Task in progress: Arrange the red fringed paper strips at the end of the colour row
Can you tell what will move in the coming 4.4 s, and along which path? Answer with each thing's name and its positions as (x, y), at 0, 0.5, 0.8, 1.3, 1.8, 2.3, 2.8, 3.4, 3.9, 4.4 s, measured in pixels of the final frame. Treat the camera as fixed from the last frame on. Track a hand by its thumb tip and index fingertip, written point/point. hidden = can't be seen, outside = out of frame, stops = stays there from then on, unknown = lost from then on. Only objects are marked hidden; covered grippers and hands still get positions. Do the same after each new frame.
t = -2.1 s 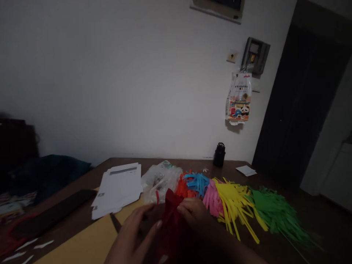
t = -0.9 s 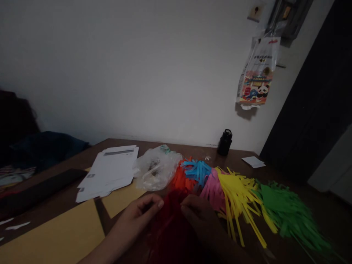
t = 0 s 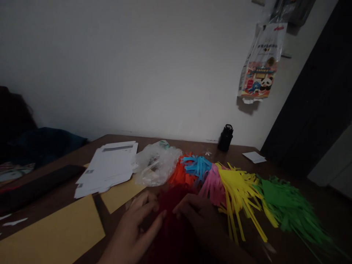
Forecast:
left hand: (164, 212)/(162, 221) (163, 212)/(160, 222) (163, 213)/(160, 222) (163, 212)/(159, 222) (165, 212)/(159, 223) (162, 219)/(166, 217) (167, 225)/(169, 222) (165, 224)/(168, 227) (162, 220)/(163, 231) (164, 228)/(164, 237)
right hand: (179, 205)/(175, 218) (161, 249)/(175, 219) (174, 235)/(176, 221) (173, 232)/(177, 221) (178, 218)/(177, 220) (179, 215)/(175, 214) (179, 217)/(175, 215) (177, 218)/(175, 218) (187, 202)/(183, 203) (185, 210)/(173, 195)

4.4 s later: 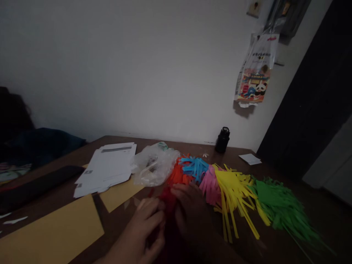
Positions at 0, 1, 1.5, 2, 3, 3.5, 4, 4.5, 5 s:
red fringed paper sheet: (171, 219) (174, 218) (204, 178) (226, 176) outside outside outside outside (164, 259)
red fringed paper stack: hidden hidden (131, 165) (169, 164) (173, 181) stops
left hand: (162, 224)/(162, 233) (159, 200)/(165, 196) (119, 147)/(125, 151) (164, 141)/(159, 135) outside/(205, 189) outside outside outside unknown
right hand: (181, 208)/(170, 194) (195, 188)/(188, 193) (234, 169)/(228, 168) (242, 164)/(233, 160) (214, 232)/(195, 230) (187, 240)/(185, 235) (162, 198)/(165, 194) outside (229, 222)/(202, 217)

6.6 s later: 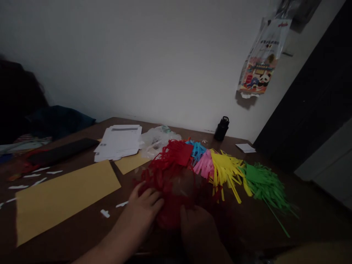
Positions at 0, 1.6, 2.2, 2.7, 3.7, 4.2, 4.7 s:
right hand: (174, 222)/(177, 213) (176, 220)/(173, 227) (187, 199)/(185, 202) (177, 213)/(177, 220) (184, 200)/(183, 201) (171, 208)/(171, 213) (178, 219)/(179, 222)

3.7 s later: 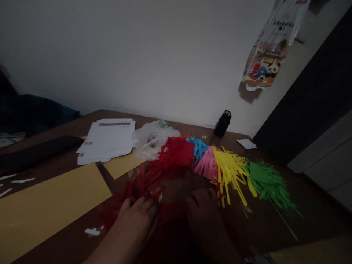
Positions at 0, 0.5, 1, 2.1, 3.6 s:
left hand: (154, 210)/(155, 218) (165, 211)/(165, 222) (163, 218)/(152, 237) (160, 217)/(159, 228) (164, 215)/(163, 222)
right hand: (187, 206)/(186, 208) (173, 220)/(173, 224) (181, 229)/(183, 232) (169, 217)/(172, 226) (174, 213)/(173, 221)

